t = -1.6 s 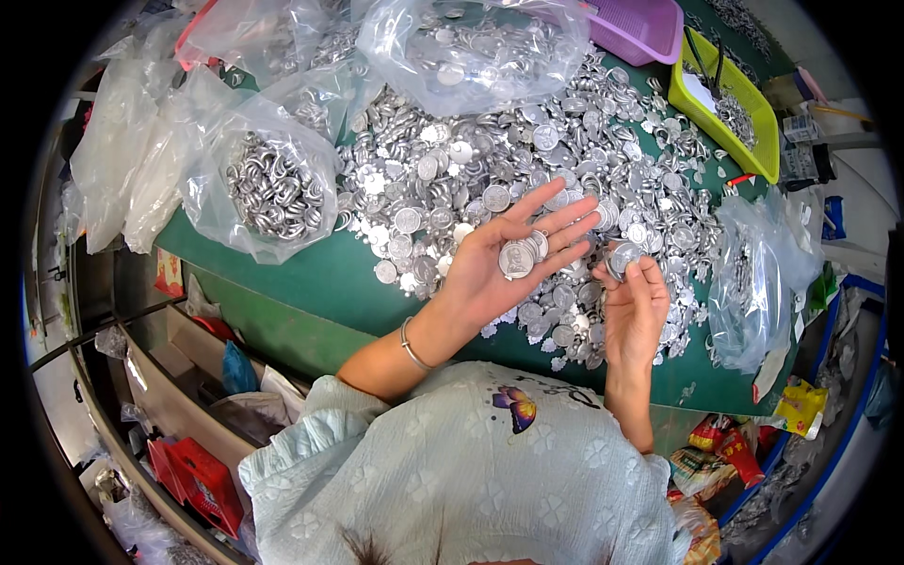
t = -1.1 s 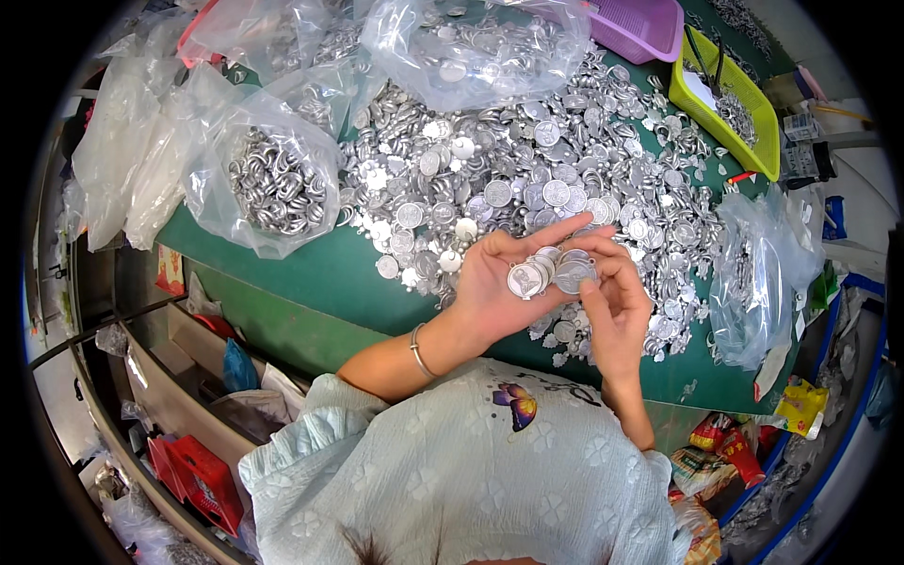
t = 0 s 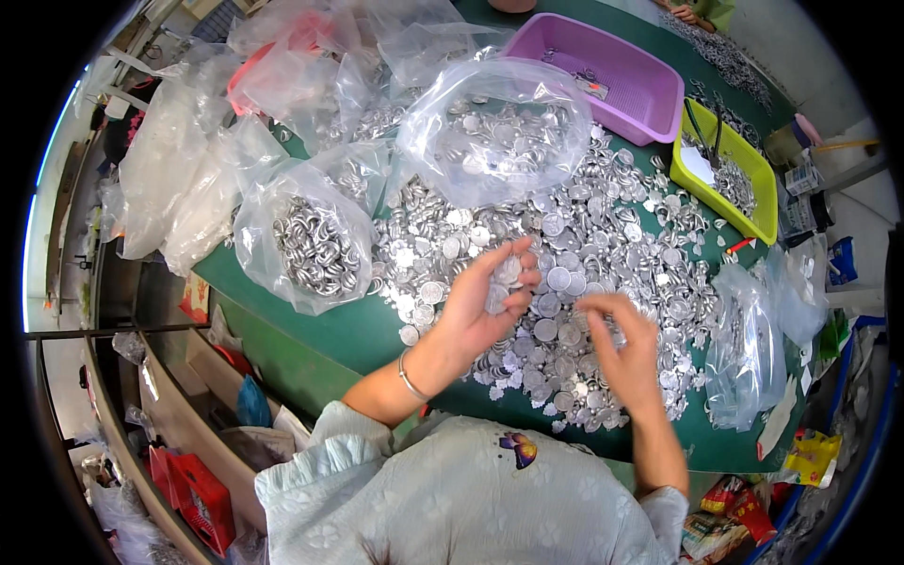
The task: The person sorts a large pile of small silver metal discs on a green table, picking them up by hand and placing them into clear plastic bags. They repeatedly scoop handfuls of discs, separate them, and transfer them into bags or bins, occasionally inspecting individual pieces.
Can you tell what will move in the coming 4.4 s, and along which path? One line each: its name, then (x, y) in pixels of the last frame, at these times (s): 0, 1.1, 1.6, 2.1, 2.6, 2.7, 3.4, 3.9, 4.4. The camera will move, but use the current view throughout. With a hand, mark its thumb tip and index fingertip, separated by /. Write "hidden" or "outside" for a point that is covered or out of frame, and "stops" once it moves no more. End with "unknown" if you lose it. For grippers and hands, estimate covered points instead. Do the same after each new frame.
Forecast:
clear plastic bag of silver discs: (494, 134) (487, 158) (507, 163) (513, 169) (521, 172) (522, 171) (493, 160) (494, 152) (497, 150)
handful of silver discs: (501, 284) (464, 296) stops
left hand: (509, 243)/(523, 240) (470, 263)/(476, 251) (468, 262)/(475, 249) (466, 261)/(474, 247) (465, 261)/(471, 259) (466, 264)/(472, 260) (467, 269)/(464, 241) stops
right hand: (590, 312)/(586, 299) (450, 118)/(460, 101) (484, 112)/(491, 114) (512, 138)/(513, 136) (531, 152)/(530, 144) (527, 150)/(529, 142) (491, 111)/(490, 109) (466, 93)/(472, 85) (462, 87)/(461, 79)

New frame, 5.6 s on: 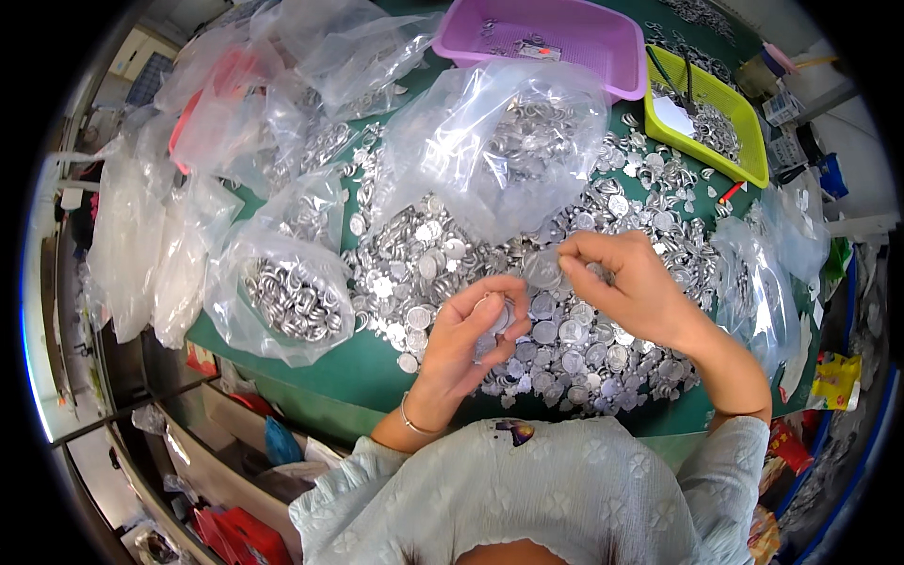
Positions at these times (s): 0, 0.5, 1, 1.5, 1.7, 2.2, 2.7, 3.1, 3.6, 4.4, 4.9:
handful of silver discs: (492, 325) (514, 342) (517, 341) (519, 342) (519, 342) (531, 340) (518, 346) (516, 341) (523, 339) stops
silver disc: (544, 268) (557, 308) (564, 315) (566, 314) (566, 315) (582, 315) (566, 344) (556, 355) (569, 348) (553, 332) (589, 292)
left hand: (496, 298)/(518, 288) (508, 301)/(546, 307) (514, 310)/(558, 283) (522, 314)/(557, 276) (528, 320)/(558, 276) (532, 315)/(568, 290) (509, 281)/(520, 314) (515, 280)/(521, 318) (507, 277)/(576, 289) (519, 281)/(581, 289) (521, 284)/(575, 284)
right hand: (566, 268)/(565, 264) (575, 302)/(574, 305) (586, 323)/(578, 308) (607, 349)/(584, 329) (603, 343)/(585, 328) (597, 314)/(598, 301) (581, 342)/(581, 330) (571, 354)/(571, 342) (589, 361)/(571, 357) (571, 333)/(573, 324) (596, 313)/(583, 268)

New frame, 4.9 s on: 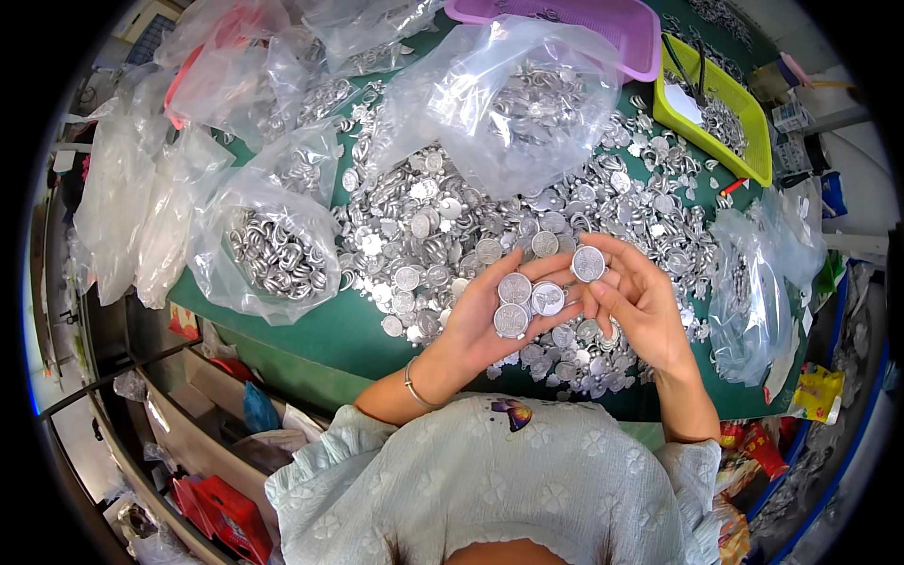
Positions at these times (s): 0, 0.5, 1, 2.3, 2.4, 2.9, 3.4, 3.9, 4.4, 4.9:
clear plastic bag of silver discs: (514, 103) (514, 103) (514, 103) (496, 112) (526, 135) (497, 132) stops
handful of silver discs: (521, 302) (522, 301) (521, 293) (469, 290) (474, 295) (469, 286) (518, 357) (522, 357) (518, 363) (526, 350)
silver disc: hidden hidden hidden hidden hidden (612, 259) (583, 333) (589, 338) (581, 344) (540, 334)
left hand: (518, 249)/(572, 254) (517, 246)/(573, 250) (508, 239)/(564, 238) (458, 243)/(481, 252) (465, 249)/(490, 255) (462, 239)/(498, 227) (547, 334)/(570, 322) (564, 351)/(575, 319) (560, 352)/(572, 331) (521, 294)/(564, 309)
right hand: (594, 285)/(583, 238) (586, 310)/(571, 276) (621, 265)/(608, 244) (490, 97)/(481, 85) (537, 131)/(533, 113) (618, 264)/(622, 252) (596, 364)/(593, 353) (606, 344)/(600, 337) (598, 354)/(591, 347) (586, 321)/(592, 308)

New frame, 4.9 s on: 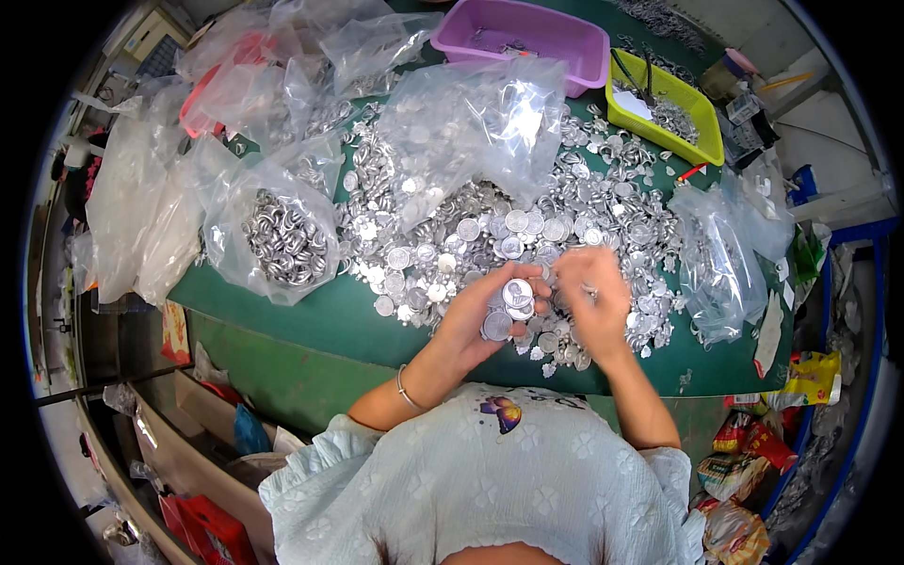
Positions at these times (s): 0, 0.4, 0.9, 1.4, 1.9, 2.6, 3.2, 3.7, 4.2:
clear plastic bag of silver discs: (473, 134) (474, 131) (442, 120) (439, 127) (450, 117) stops
handful of silver discs: (507, 309) (498, 306) (489, 240) hidden hidden hidden hidden hidden hidden
silver disc: (518, 294) (511, 296) (500, 218) hidden hidden hidden hidden hidden hidden
silver disc: hidden hidden hidden hidden hidden hidden hidden (585, 227) (590, 269)
left hand: (498, 256)/(538, 271) (480, 249)/(538, 267) (482, 186)/(520, 182) (404, 74)/(405, 73) (485, 206)/(499, 186) (537, 345)/(554, 319) (512, 295)/(511, 280) (518, 283)/(515, 269) (507, 266)/(530, 276)
right hand: (558, 275)/(561, 262) (543, 119)/(584, 98) (530, 98)/(543, 100) (524, 128)/(536, 132) (534, 268)/(552, 239) (561, 353)/(558, 350) (599, 267)/(611, 239) (582, 238)/(592, 217) (600, 269)/(594, 255)

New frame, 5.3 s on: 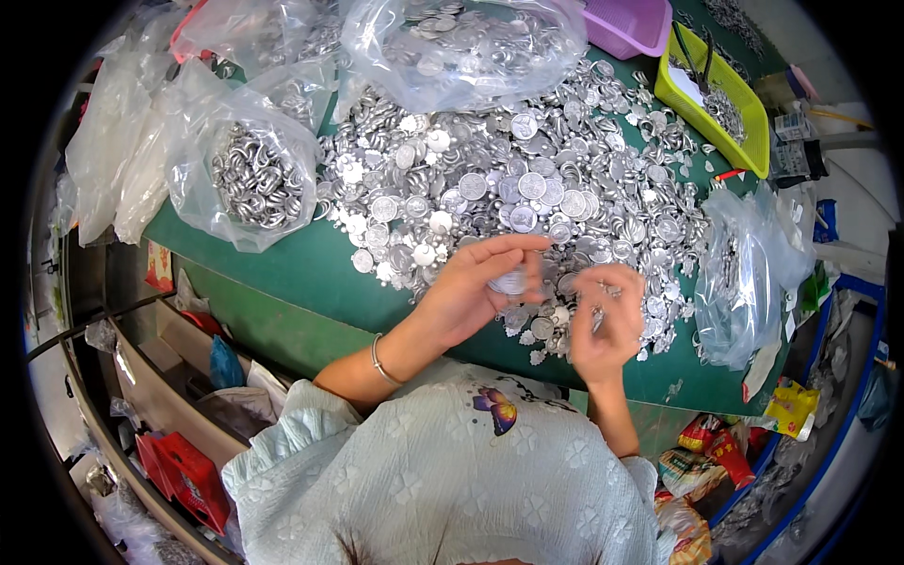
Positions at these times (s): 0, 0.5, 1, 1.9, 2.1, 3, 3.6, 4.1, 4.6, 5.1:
handful of silver discs: (508, 280) (511, 276) (514, 272) (529, 270) (509, 275) (486, 235) (500, 181) (511, 257) (506, 285) (489, 290)
silver disc: hidden (575, 209) (590, 243) (552, 266) hidden hidden hidden hidden hidden hidden
silver disc: hidden hidden hidden (598, 207) (595, 225) hidden hidden hidden hidden hidden
silver disc: hidden hidden hidden (578, 201) (578, 201) (578, 199) (580, 221) (556, 244) hidden hidden
left hand: (513, 243)/(546, 243) (523, 230)/(519, 204) (524, 241)/(538, 253) (531, 262)/(565, 239) (513, 246)/(550, 246) (525, 235)/(529, 220) (524, 179)/(519, 179) (523, 228)/(532, 243) (524, 260)/(550, 263) (506, 247)/(516, 268)
right hand: (575, 298)/(575, 278) (573, 214)/(591, 199) (604, 240)/(595, 220) (594, 242)/(609, 223) (593, 225)/(606, 209) (582, 215)/(592, 191) (590, 227)/(584, 220) (563, 260)/(564, 251) (560, 211)/(570, 191) (549, 206)/(561, 180)

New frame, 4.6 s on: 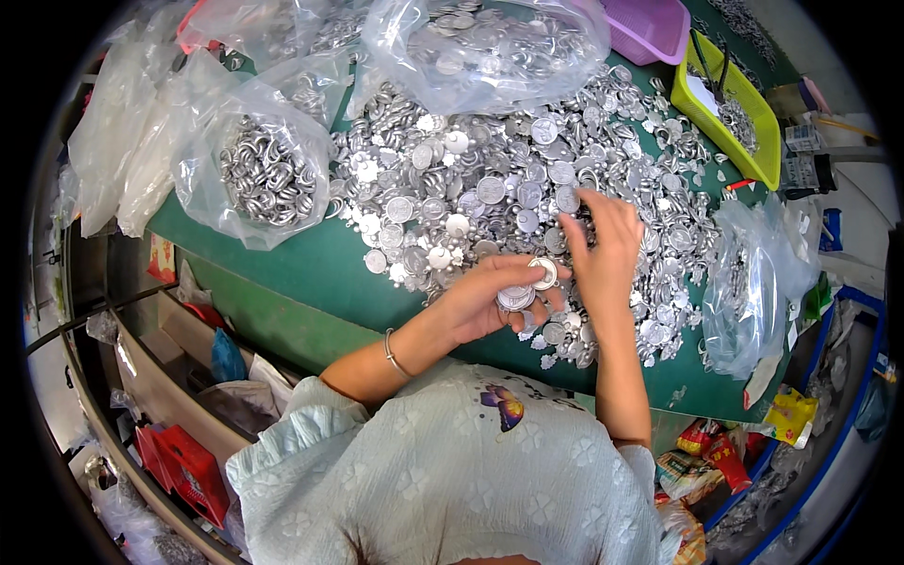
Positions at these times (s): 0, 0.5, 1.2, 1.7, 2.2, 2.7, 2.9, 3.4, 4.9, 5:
handful of silver discs: (521, 291) (505, 296) (508, 295) (513, 290) (508, 285) (503, 287) (503, 279) (504, 284) (459, 230) (460, 242)
silver disc: (568, 199) (571, 199) (565, 253) (538, 274) (533, 264) hidden hidden hidden hidden hidden
silver disc: hidden hidden hidden hidden hidden (559, 243) (553, 248) (521, 265) hidden hidden
silver disc: (490, 189) (490, 189) (490, 189) (490, 189) (490, 189) (490, 189) (490, 189) (490, 189) (500, 225) (502, 237)
left hand: (540, 267)/(565, 270) (523, 253)/(532, 274) (521, 240)/(552, 253) (530, 254)/(551, 256) (509, 238)/(546, 247) (520, 247)/(537, 252) (526, 258)/(542, 241) (504, 241)/(538, 244) (486, 233)/(496, 217) (487, 245)/(499, 227)
right hand: (576, 218)/(587, 199) (565, 212)/(578, 187) (585, 247)/(567, 237) (560, 257)/(562, 252) (571, 178)/(571, 167) (579, 234)/(567, 224) (569, 251)/(567, 237) (544, 284)/(547, 269) (574, 228)/(562, 224) (572, 232)/(560, 226)

